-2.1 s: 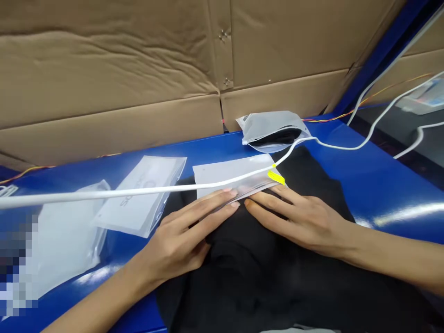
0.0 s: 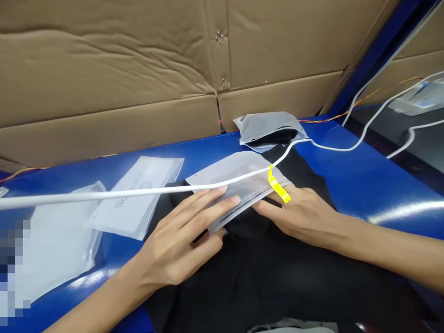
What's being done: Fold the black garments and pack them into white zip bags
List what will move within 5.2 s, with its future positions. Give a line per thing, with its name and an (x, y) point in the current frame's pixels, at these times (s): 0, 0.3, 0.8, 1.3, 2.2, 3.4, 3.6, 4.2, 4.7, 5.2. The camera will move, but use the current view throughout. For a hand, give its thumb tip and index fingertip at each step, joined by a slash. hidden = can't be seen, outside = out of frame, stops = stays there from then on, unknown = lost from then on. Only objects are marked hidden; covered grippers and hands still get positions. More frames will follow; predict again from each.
white zip bag: (236, 187) (237, 190) (238, 183) (236, 186) (262, 155) (238, 172) (226, 162) (188, 150) (193, 146) (192, 148)
black garment: (241, 205) (241, 204) (240, 201) (240, 199) (263, 165) (240, 182) (230, 179) (194, 169) (196, 155) (195, 159)
left hand: (213, 225)/(242, 202) (218, 235)/(234, 241) (213, 221)/(208, 241) (215, 228)/(222, 240) (224, 229)/(241, 202) (224, 219)/(230, 194) (212, 207)/(214, 174) (193, 188)/(186, 162) (194, 185)/(186, 163) (193, 190)/(189, 177)
right hand: (275, 204)/(253, 204) (280, 195)/(258, 195) (257, 225)/(253, 199) (261, 206)/(239, 203) (288, 159)/(264, 151) (263, 184)/(242, 171) (266, 175)/(253, 149) (263, 175)/(257, 156) (264, 174)/(257, 159) (262, 184)/(252, 174)

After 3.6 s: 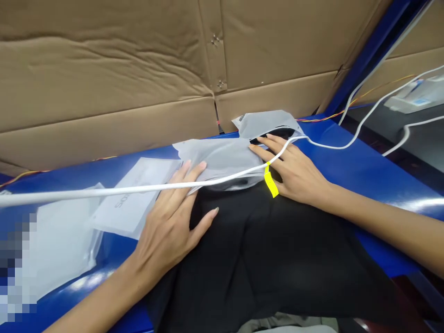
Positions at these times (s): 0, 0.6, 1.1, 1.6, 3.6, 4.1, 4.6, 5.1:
white zip bag: (222, 162) (185, 151) (191, 147) stops
black garment: (226, 179) (192, 169) (194, 156) (192, 160) stops
black garment with white logo: (260, 245) (260, 245) (260, 245) (260, 245) (256, 233) (244, 213) (246, 209) (246, 208)
left hand: (209, 206)/(211, 174) (190, 188)/(183, 163) (192, 185)/(185, 163) (191, 190)/(187, 177) (184, 214)/(189, 195) (185, 188)/(197, 186) (214, 261)/(240, 218) (210, 251)/(240, 217)
right hand: (262, 174)/(249, 149) (260, 174)/(255, 156) (261, 174)/(254, 159) (258, 183)/(249, 174) (320, 215)/(278, 207) (271, 183)/(263, 172) (270, 176)/(268, 176) (268, 175)/(267, 170)

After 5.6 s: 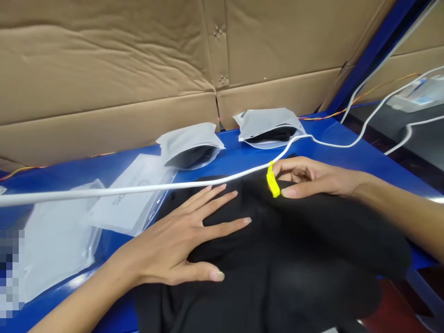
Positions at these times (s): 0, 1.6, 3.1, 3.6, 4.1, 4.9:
black garment with white logo: (267, 222) (215, 204) (237, 212) (242, 206) (237, 205) (237, 209)
left hand: (225, 292)/(251, 224) (194, 186)/(202, 195) (230, 266)/(252, 216) (224, 233)/(250, 211) (224, 220)/(224, 187) (219, 224)/(238, 198)
right hand: (284, 198)/(271, 187) (263, 203)/(242, 187) (258, 195)/(256, 161) (269, 195)/(254, 177) (273, 216)/(245, 198) (264, 218)/(249, 219)

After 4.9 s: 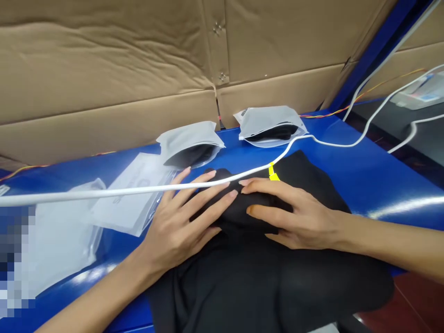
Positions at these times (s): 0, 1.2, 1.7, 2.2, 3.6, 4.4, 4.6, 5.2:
black garment with white logo: (237, 208) (232, 204) (231, 209) (234, 227) (243, 258) (235, 265) (239, 248) (234, 232)
white zip bag with printed logo: (131, 194) (131, 187) (187, 175) hidden (217, 181) (230, 179) (233, 175) (227, 176)
left hand: (219, 223)/(238, 197) (148, 198)/(170, 173) (181, 200)/(194, 187) unknown
right hand: (264, 217)/(248, 219) (270, 201)/(235, 201) (269, 214)/(240, 210) (260, 242)/(250, 243) (266, 247)/(266, 264) (260, 256)/(250, 265) (253, 243)/(253, 247) (255, 209)/(243, 199)

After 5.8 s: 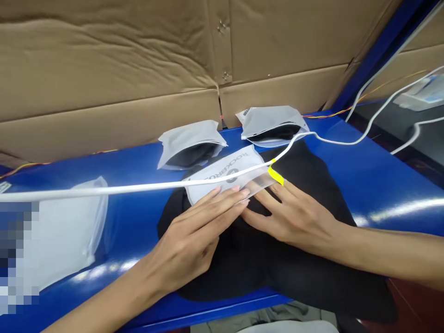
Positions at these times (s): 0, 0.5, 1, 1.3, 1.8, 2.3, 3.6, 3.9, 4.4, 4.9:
black garment with white logo: (236, 220) (235, 210) (235, 207) (233, 206) (232, 202) (229, 203) (207, 122) (208, 120) (201, 118) (201, 118)
white zip bag with printed logo: (229, 178) (223, 185) (225, 189) (223, 190) (224, 183) (227, 187) (200, 120) (203, 118) (196, 118) (196, 118)
black garment with orange logo: (274, 250) (274, 250) (274, 250) (274, 250) (274, 250) (274, 250) (274, 250) (274, 250) (274, 250) (254, 232)
left hand: (206, 220)/(248, 205) (199, 230)/(253, 203) (203, 241)/(261, 206) (199, 238)/(254, 205) (220, 218)/(239, 188) (193, 201)/(221, 179) (169, 134)/(185, 118) (182, 137)/(186, 112) (233, 250)/(246, 194) (223, 251)/(242, 203)
right hand: (253, 208)/(236, 200) (259, 209)/(233, 211) (256, 205)/(236, 201) (256, 213)/(240, 209) (258, 206)/(236, 196) (261, 211)/(240, 203) (256, 242)/(242, 222) (259, 240)/(245, 222) (257, 238)/(241, 214) (285, 302)/(286, 261)

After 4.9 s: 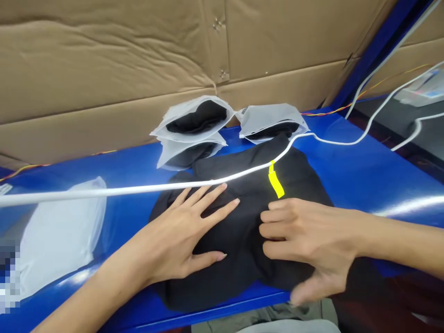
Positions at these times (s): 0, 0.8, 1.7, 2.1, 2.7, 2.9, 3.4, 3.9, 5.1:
black garment with orange logo: (250, 231) (248, 225) (245, 247) (252, 251) (243, 219) (239, 220) (236, 229) (237, 222) (267, 224)
left hand: (221, 250)/(239, 202) (194, 276)/(216, 276) (156, 312)/(252, 280) unknown
right hand: (283, 302)/(284, 260) (301, 255)/(274, 259) outside/(353, 322) unknown

